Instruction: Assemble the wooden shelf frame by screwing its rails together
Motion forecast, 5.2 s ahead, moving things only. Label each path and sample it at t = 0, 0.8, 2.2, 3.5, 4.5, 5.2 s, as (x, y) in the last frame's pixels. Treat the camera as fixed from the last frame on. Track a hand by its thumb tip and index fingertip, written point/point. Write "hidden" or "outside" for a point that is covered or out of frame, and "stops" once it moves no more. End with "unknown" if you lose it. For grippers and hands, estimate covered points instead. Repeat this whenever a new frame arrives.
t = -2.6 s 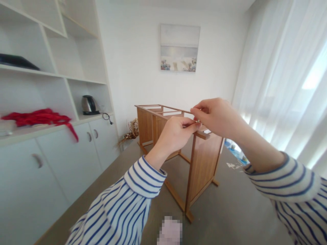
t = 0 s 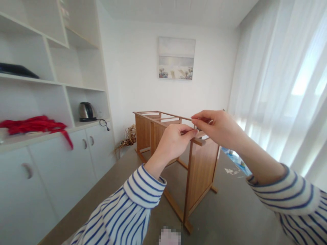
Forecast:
left hand: (197, 131)/(198, 135) (198, 132)/(196, 139) (197, 135)/(197, 140) (194, 133)/(196, 136) (194, 134)/(197, 139) (196, 136)/(199, 143)
right hand: (197, 122)/(192, 120) (197, 122)/(192, 123) (193, 121)/(185, 115) (193, 123)/(186, 122) (192, 118)/(190, 125) (195, 124)/(192, 124)

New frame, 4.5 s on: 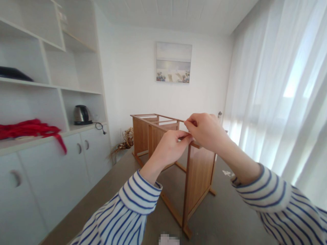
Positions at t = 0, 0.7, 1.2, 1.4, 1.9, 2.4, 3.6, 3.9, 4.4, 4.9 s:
right hand: (189, 122)/(188, 128) (193, 128)/(190, 127) (198, 125)/(197, 130) (195, 125)/(192, 130) (198, 128)/(191, 130) (192, 122)/(193, 127) (192, 128)/(187, 127) (192, 129)/(186, 127) (194, 130)/(194, 133) (193, 127)/(192, 132)

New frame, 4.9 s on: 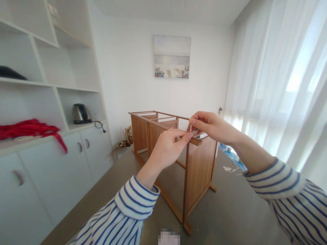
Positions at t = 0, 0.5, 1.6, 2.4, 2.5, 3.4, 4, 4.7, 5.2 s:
left hand: (192, 135)/(196, 138) (192, 135)/(197, 135) (194, 136)/(198, 136) (197, 142)/(198, 137) (197, 145)/(197, 137) outside/(156, 240) (163, 208)/(164, 207) (187, 142)/(188, 134) (192, 146)/(190, 135)

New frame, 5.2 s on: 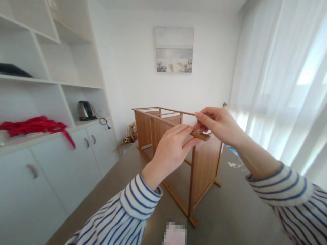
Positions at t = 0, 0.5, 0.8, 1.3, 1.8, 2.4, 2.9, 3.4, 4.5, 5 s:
wooden shelf frame: (179, 157) (179, 157) (179, 157) (179, 157) (179, 157) (179, 157) (179, 157) (179, 150) (166, 146) (167, 156)
metal hex key: (197, 125) (198, 124) (199, 125) (198, 125) (216, 109) (217, 209) (224, 215) stops
left hand: (199, 142)/(197, 131) (199, 143)/(197, 128) (200, 144)/(197, 128) (199, 144)/(198, 128) (199, 145)/(197, 130) (176, 148)/(172, 133) (156, 145)/(147, 139) (154, 148)/(154, 144) (159, 159)/(159, 161) (168, 167)/(168, 166)
right hand: (194, 114)/(197, 124) (197, 114)/(196, 122) (199, 114)/(197, 122) (198, 114)/(196, 121) (219, 94)/(217, 104) (214, 200)/(216, 209) (223, 180)/(223, 171) (220, 161)/(216, 153) (223, 146)/(223, 136) (226, 174)/(237, 154)

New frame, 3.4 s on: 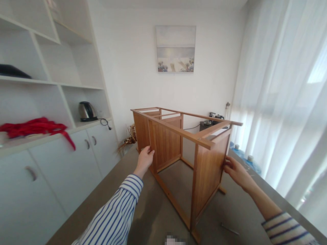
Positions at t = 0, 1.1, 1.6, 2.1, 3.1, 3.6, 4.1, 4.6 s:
wooden shelf frame: (179, 157) (165, 152) (166, 163) (165, 163) (162, 166) (162, 161) stops
metal hex key: (229, 229) (229, 229) (229, 229) (229, 229) (229, 229) (225, 224) (234, 210) (245, 193)
left hand: (154, 151)/(153, 147) (158, 164)/(159, 166) (168, 173)/(168, 171) (176, 229)/(176, 223) (181, 167)/(179, 159) (209, 175)/(204, 153) (241, 173)/(237, 157) (239, 171)/(236, 162)
right hand: (224, 167)/(220, 158) (229, 153)/(228, 141) (233, 185)/(245, 162) (229, 181)/(239, 163) (220, 190)/(226, 173) (229, 231)/(228, 234) (234, 230)/(225, 228) (251, 198)/(247, 192)

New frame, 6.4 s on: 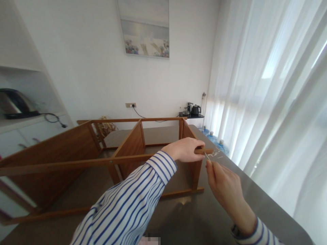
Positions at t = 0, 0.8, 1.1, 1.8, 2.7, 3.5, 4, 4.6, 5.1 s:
right hand: (209, 165)/(211, 174) (207, 161)/(211, 170) (209, 161)/(215, 169) (208, 159)/(208, 170) (208, 161)/(207, 157) (211, 167)/(207, 162) (210, 161)/(211, 159) (210, 163)/(209, 163) (211, 168)/(215, 170)

